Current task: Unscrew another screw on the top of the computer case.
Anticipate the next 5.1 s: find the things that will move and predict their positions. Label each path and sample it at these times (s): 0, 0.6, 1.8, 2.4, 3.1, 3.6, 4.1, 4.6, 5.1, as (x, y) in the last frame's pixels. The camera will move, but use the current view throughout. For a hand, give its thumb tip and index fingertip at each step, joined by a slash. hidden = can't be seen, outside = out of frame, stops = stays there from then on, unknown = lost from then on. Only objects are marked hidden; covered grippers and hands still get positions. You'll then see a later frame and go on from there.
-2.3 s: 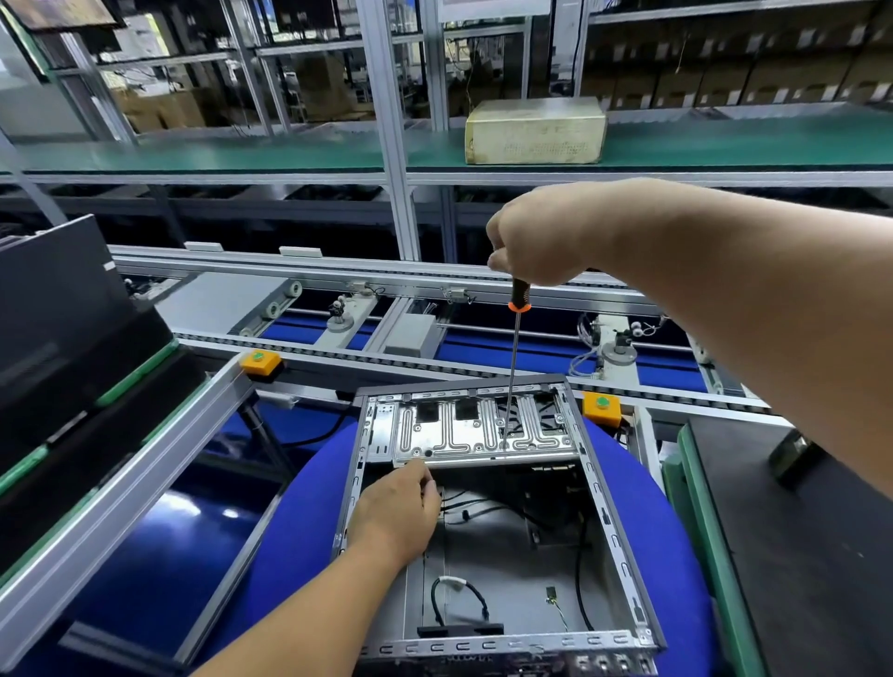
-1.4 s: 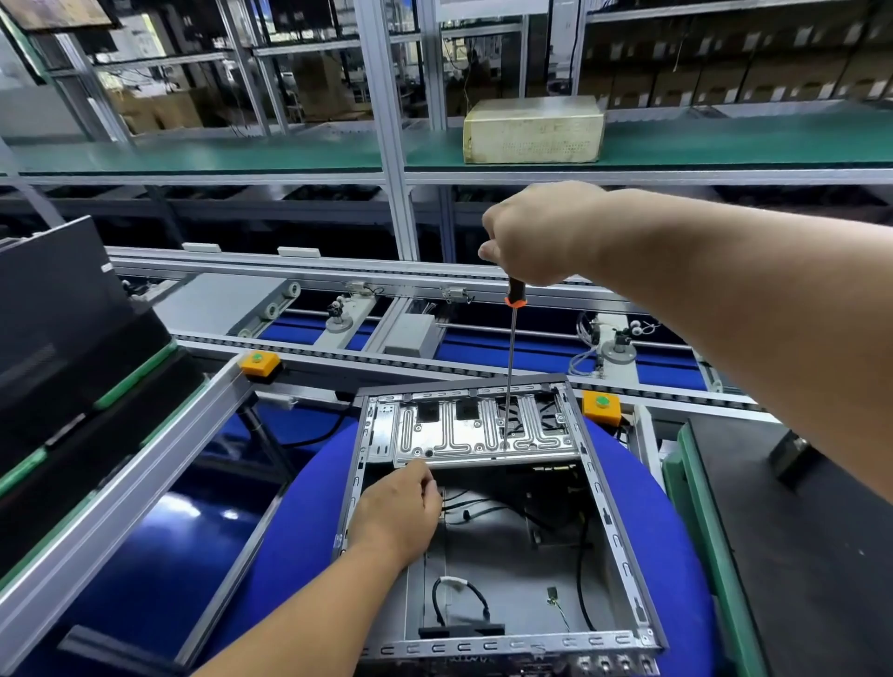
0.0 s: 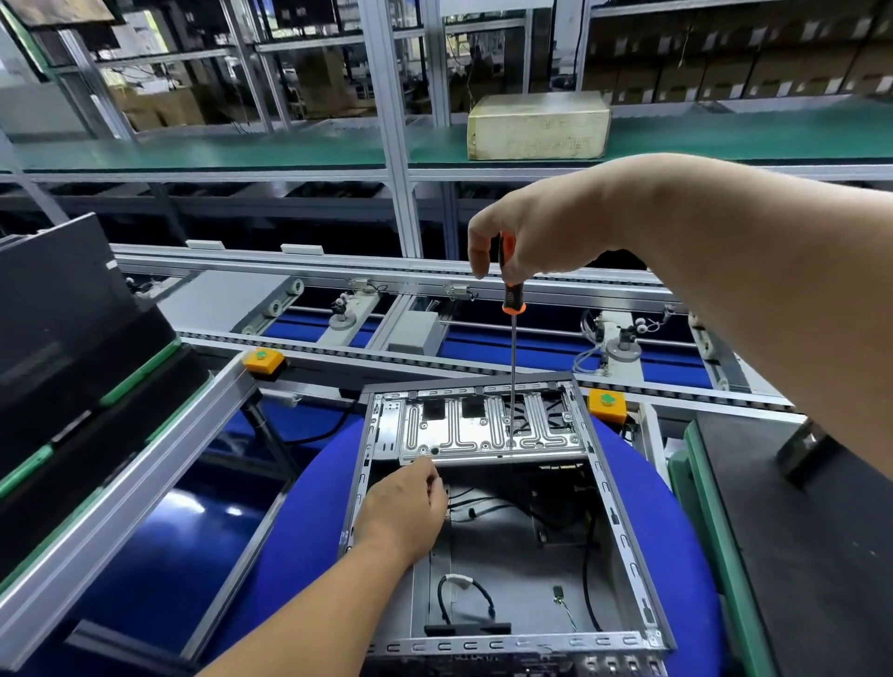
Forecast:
right hand: (501, 274)/(478, 275) (495, 256)/(508, 258) (522, 274)/(509, 289) (499, 257)/(502, 262) (477, 248)/(507, 249) (501, 278)/(486, 292) (481, 248)/(506, 248) (496, 268)/(470, 277) (483, 253)/(486, 253)

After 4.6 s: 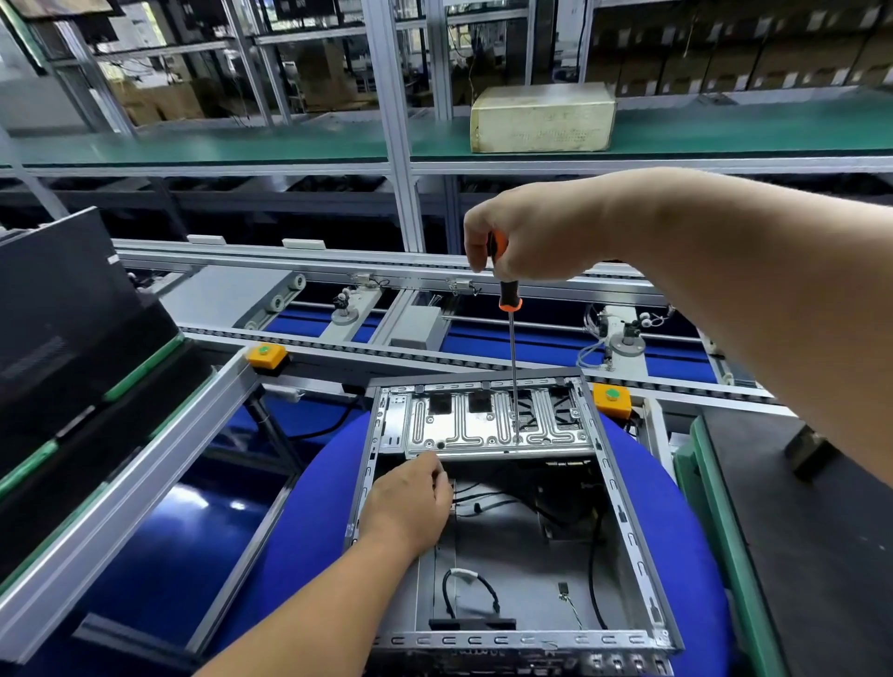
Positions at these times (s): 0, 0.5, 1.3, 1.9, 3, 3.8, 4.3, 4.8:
orange and black screwdriver: (511, 318) (519, 313) (527, 314) (518, 326) (529, 316) (519, 324) (529, 317) (525, 324)
right hand: (506, 261)/(479, 270) (492, 246)/(494, 246) (485, 246)/(521, 248) (500, 294)/(484, 281) (474, 256)/(516, 244) (516, 278)/(491, 270) (497, 247)/(514, 251) (520, 280)/(497, 278)

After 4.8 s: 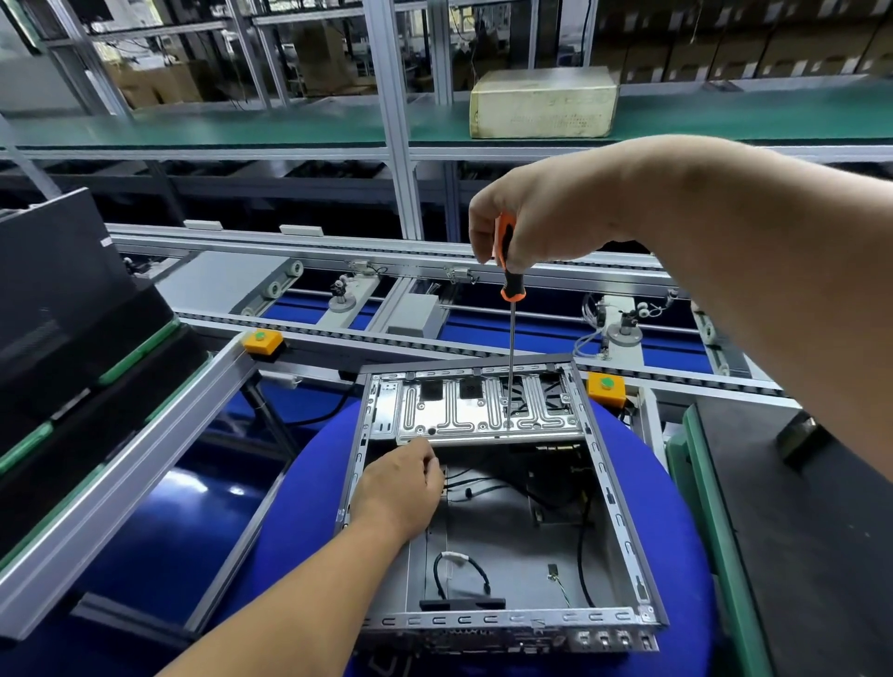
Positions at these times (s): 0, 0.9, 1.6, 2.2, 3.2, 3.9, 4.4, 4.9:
orange and black screwdriver: (513, 307) (517, 296) (514, 296) (518, 302) (520, 302) (530, 297) (521, 295) (517, 294)
left hand: (432, 458)/(430, 472) (432, 457)/(430, 469) (432, 456)/(430, 469) (461, 412)/(460, 414) (535, 330)/(505, 355) (528, 301)/(535, 312) (523, 299)/(516, 321) (527, 296)/(507, 320)
right hand: (509, 262)/(486, 260) (504, 242)/(494, 236) (513, 240)/(476, 224) (514, 253)/(489, 236) (491, 260)/(499, 241) (528, 263)/(515, 259) (472, 238)/(516, 223) (493, 240)/(519, 236)

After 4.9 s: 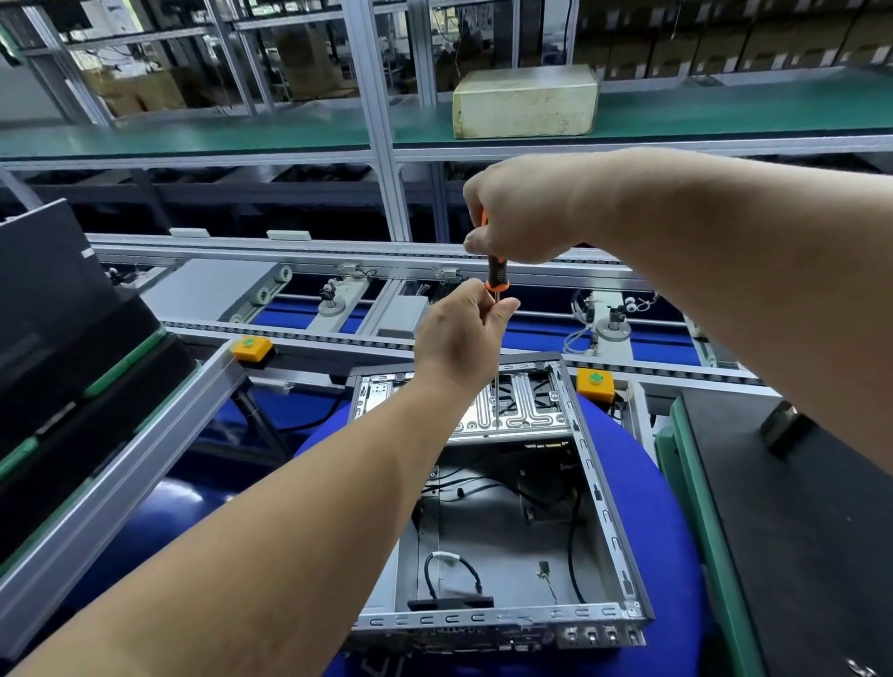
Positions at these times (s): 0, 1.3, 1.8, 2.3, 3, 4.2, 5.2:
orange and black screwdriver: (497, 293) (496, 292) (499, 293) (496, 292) (498, 295) (579, 270) (548, 300)
left hand: (507, 295)/(488, 320) (506, 301)/(503, 322) (511, 302)/(490, 332) (505, 307)/(496, 334) (518, 325)/(492, 336) (456, 443)/(460, 436) (412, 496)/(421, 490)

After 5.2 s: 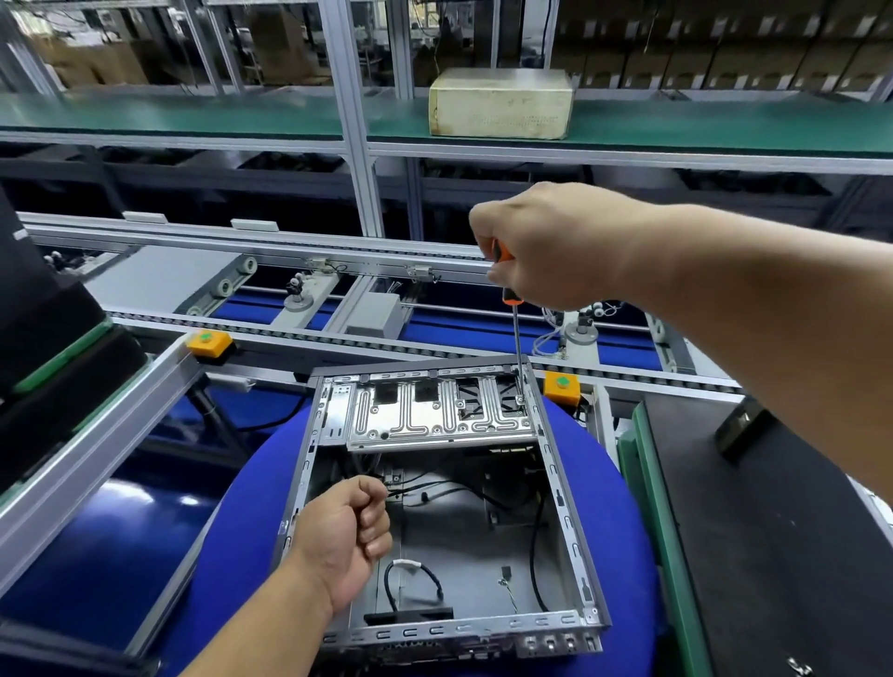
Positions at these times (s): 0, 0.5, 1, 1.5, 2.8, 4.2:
orange and black screwdriver: (515, 307) (499, 310) (514, 307) (516, 306) (542, 265) (556, 266)
left hand: (372, 505)/(380, 499) (483, 350)/(479, 338) (521, 308)/(511, 334) (523, 310)/(512, 332) (424, 467)/(419, 498) (414, 475)/(403, 507)
right hand: (485, 268)/(499, 256) (472, 267)/(481, 254) (497, 267)/(503, 253) (503, 270)/(508, 255) (537, 208)/(540, 217) (537, 194)/(582, 216)

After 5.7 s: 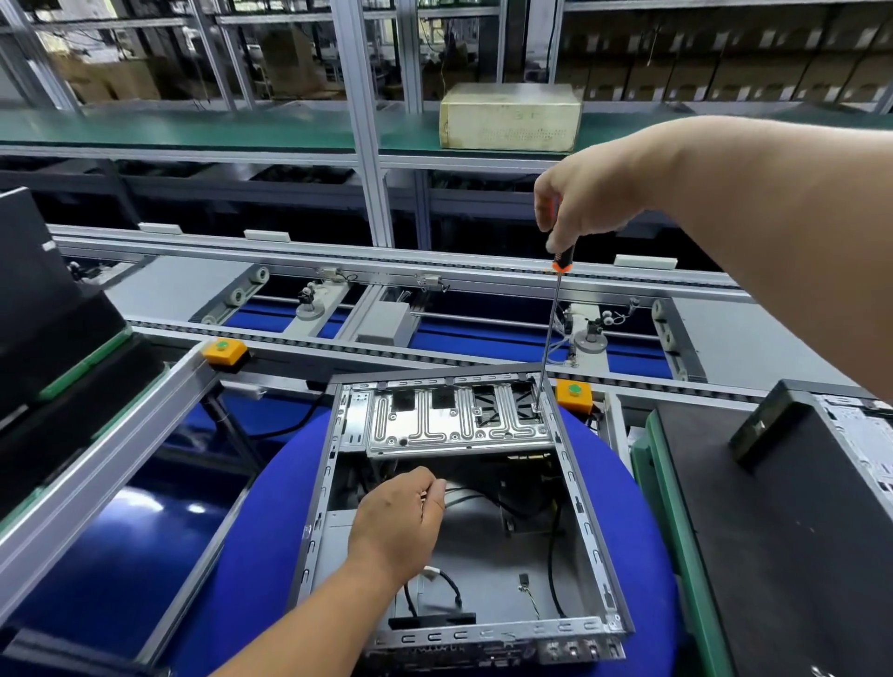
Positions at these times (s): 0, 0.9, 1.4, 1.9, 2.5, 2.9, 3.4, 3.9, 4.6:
right hand: (552, 242)/(553, 233) (523, 228)/(579, 235) (558, 237)/(531, 236) (549, 220)/(561, 224) (533, 221)/(577, 228) (563, 240)/(520, 232) (547, 218)/(558, 219) (534, 237)/(566, 225) (548, 236)/(550, 234)

